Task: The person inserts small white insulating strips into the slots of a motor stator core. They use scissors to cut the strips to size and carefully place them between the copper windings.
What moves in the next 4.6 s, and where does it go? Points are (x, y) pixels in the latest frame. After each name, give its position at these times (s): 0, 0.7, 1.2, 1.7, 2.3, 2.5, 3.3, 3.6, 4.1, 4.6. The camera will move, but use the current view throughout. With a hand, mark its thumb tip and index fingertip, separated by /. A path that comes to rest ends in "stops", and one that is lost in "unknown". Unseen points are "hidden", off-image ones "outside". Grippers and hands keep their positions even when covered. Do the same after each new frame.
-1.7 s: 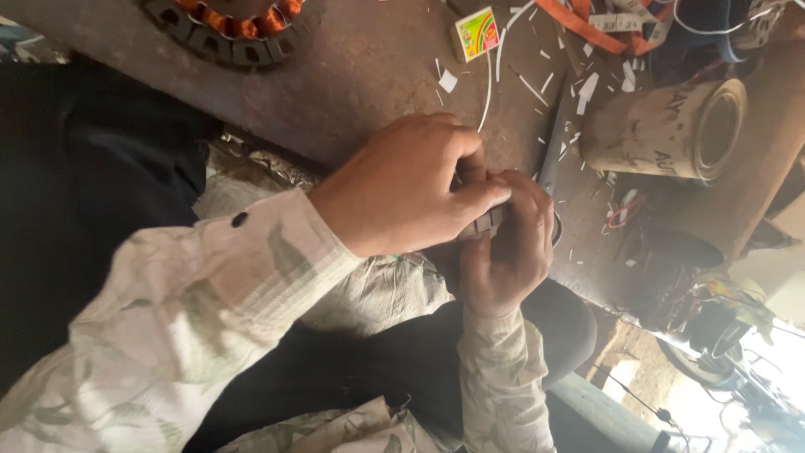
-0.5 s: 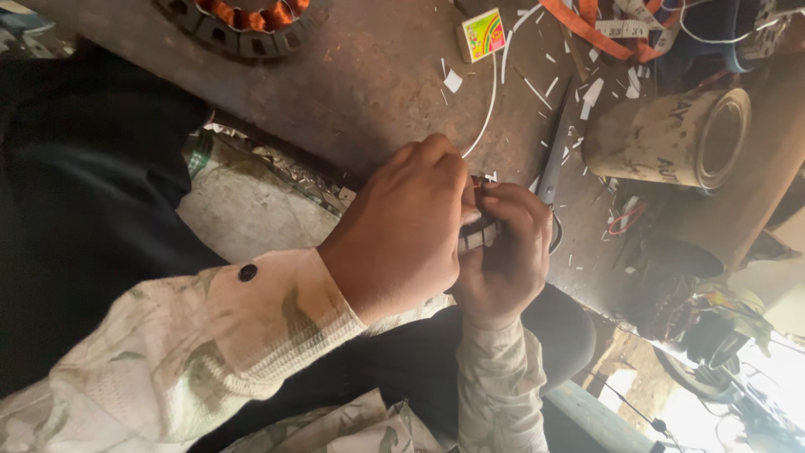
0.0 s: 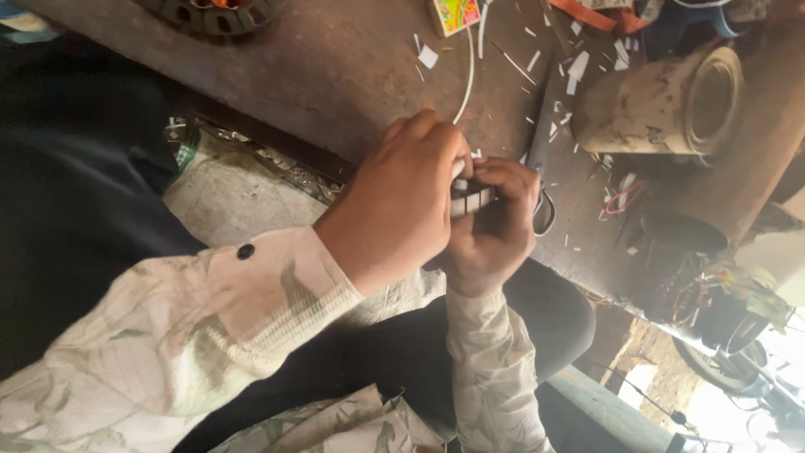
small copper-wound stator with shaft: (463, 186) (459, 171) (465, 163) (472, 162) (463, 159) (462, 165) (449, 136) (459, 134) (464, 134) (485, 179)
small white insulating paper strip: hidden hidden hidden hidden hidden hidden (518, 208) (498, 208) (500, 196) (535, 200)
left hand: (451, 178)/(456, 167) (492, 130)/(494, 79) (498, 151)/(484, 127) (504, 158)/(496, 123) (495, 145)/(493, 115) (493, 155)/(490, 118) (482, 116)/(486, 106) (498, 147)/(486, 111) (469, 161)/(495, 109) (488, 191)/(513, 155)
right hand: (453, 198)/(480, 174) (507, 199)/(494, 166) (499, 185)/(472, 174) (515, 199)/(480, 173) (495, 194)/(470, 155) (497, 190)/(475, 152) (539, 222)/(529, 216) (519, 216)/(518, 208) (493, 213)/(513, 185) (545, 213)/(554, 197)

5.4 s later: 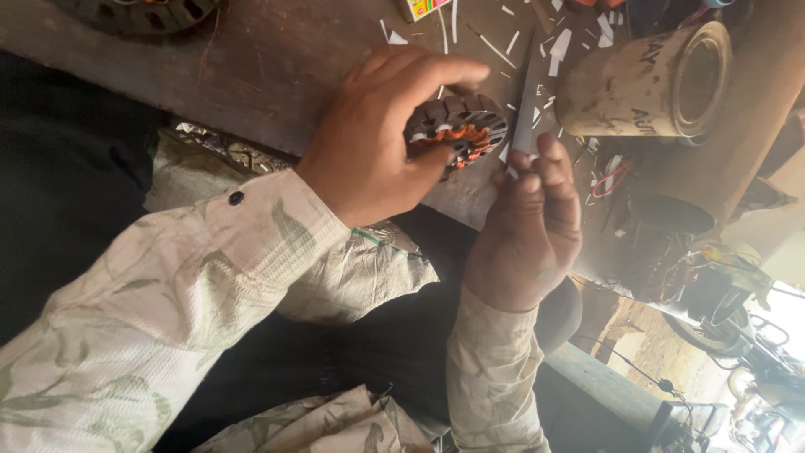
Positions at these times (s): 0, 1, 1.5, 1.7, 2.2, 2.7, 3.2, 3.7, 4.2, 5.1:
small white insulating paper strip: hidden hidden hidden hidden (513, 219) (508, 218) (525, 236) hidden hidden (510, 230)
left hand: (450, 145)/(476, 79) (508, 227)/(509, 211) (517, 239)/(517, 229) (519, 242)/(519, 230) (499, 209)/(498, 204) (495, 213)/(494, 207) (514, 235)/(521, 220) (507, 214)/(520, 191) (525, 239)/(518, 221) (497, 218)/(498, 212)
right hand: (534, 186)/(542, 167) (521, 226)/(538, 222) (524, 235)/(533, 237) (529, 234)/(539, 238) (509, 227)/(508, 218) (513, 223)/(512, 215) (514, 235)/(525, 231) (515, 227)/(520, 217) (521, 232)/(536, 239) (507, 230)/(522, 225)

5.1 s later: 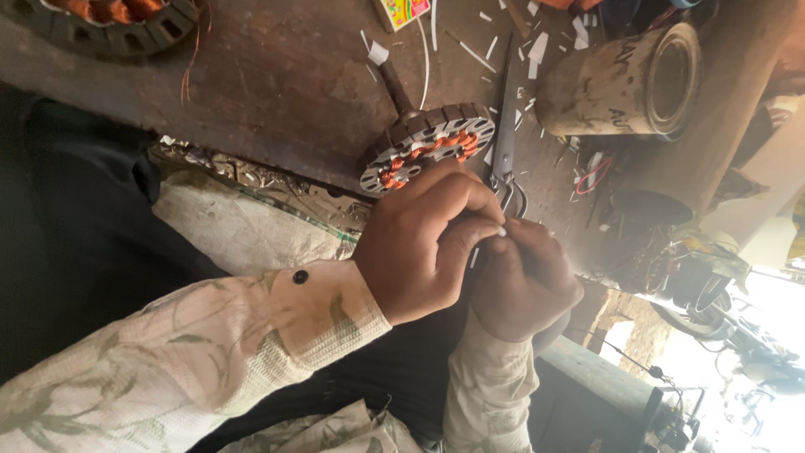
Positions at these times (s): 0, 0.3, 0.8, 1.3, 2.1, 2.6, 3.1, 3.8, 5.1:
small copper-wound stator with shaft: (426, 148) (426, 148) (426, 148) (426, 148) (426, 148) (439, 148) (436, 157) (439, 183) (448, 188)
small white insulating paper strip: (501, 232) (516, 234) hidden hidden (544, 229) (518, 201) (492, 172) (468, 198) (477, 194)
left hand: (487, 222)/(487, 216) (500, 237)/(506, 223) (497, 231)/(495, 220) (497, 225)/(496, 216) (497, 203)/(501, 195) (464, 163)/(452, 96) (441, 176)/(441, 133) (447, 196)/(447, 164) (457, 199)/(456, 169)
right hand: (498, 231)/(512, 225) (519, 243)/(523, 233) (502, 237)/(518, 239) (503, 236)/(519, 235) (541, 229)/(541, 229) (594, 140)/(600, 126) (496, 178)/(506, 176) (466, 198)/(472, 205) (482, 196)/(489, 198)

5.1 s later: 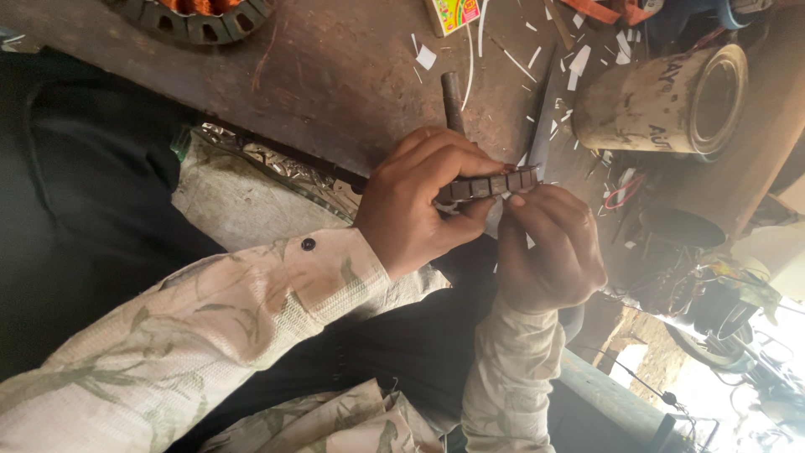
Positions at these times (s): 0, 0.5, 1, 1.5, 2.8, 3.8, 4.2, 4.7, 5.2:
small copper-wound stator with shaft: (478, 187) (478, 189) (477, 193) (480, 192) (459, 150) (457, 148) (466, 143) stops
small white insulating paper strip: (506, 195) hidden hidden hidden (475, 143) (468, 139) (484, 137) (480, 137) (468, 134)
left hand: (486, 199)/(490, 169) (488, 203)/(493, 170) (494, 203)/(497, 171) (491, 205)/(498, 173) (461, 157)/(457, 116) (462, 146)/(453, 112) (464, 158)/(473, 107) (463, 157)/(473, 112) (475, 157)/(477, 109)
right hand: (510, 198)/(519, 199) (511, 199)/(519, 202) (509, 200)/(519, 204) (515, 199)/(523, 204) (515, 160)/(519, 117) (484, 146)/(507, 119) (493, 142)/(515, 111) (491, 143)/(506, 119) (506, 147)/(517, 108)

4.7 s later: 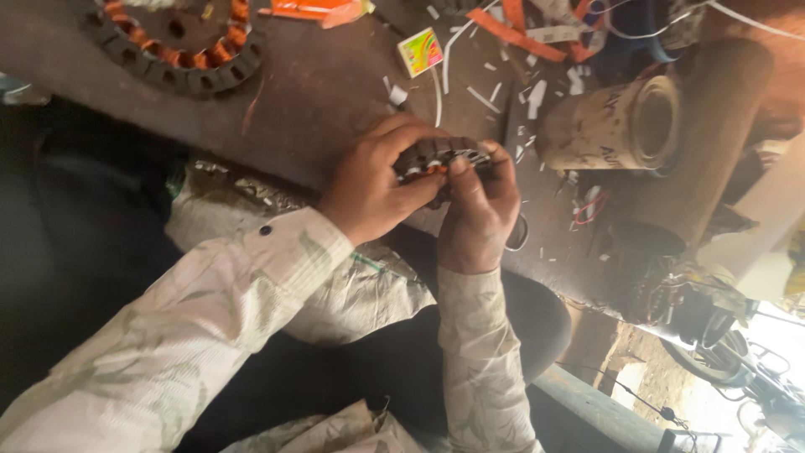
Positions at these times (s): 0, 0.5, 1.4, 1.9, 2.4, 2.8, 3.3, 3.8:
small copper-wound stator with shaft: (440, 164) (440, 161) (440, 166) (446, 203) (443, 237) (447, 237) (452, 218) (435, 169)
left hand: (436, 177)/(442, 138) (446, 177)/(445, 136) (437, 177)/(445, 139) (442, 219)/(454, 176) (451, 266)/(466, 228) (455, 266)/(472, 233) (458, 227)/(467, 189) (437, 168)/(432, 123)
right hand: (460, 165)/(473, 144) (473, 167)/(481, 134) (459, 177)/(457, 162) (462, 212)/(487, 185) (459, 242)/(492, 237) (467, 242)/(494, 236) (479, 223)/(502, 196) (540, 198)/(553, 177)

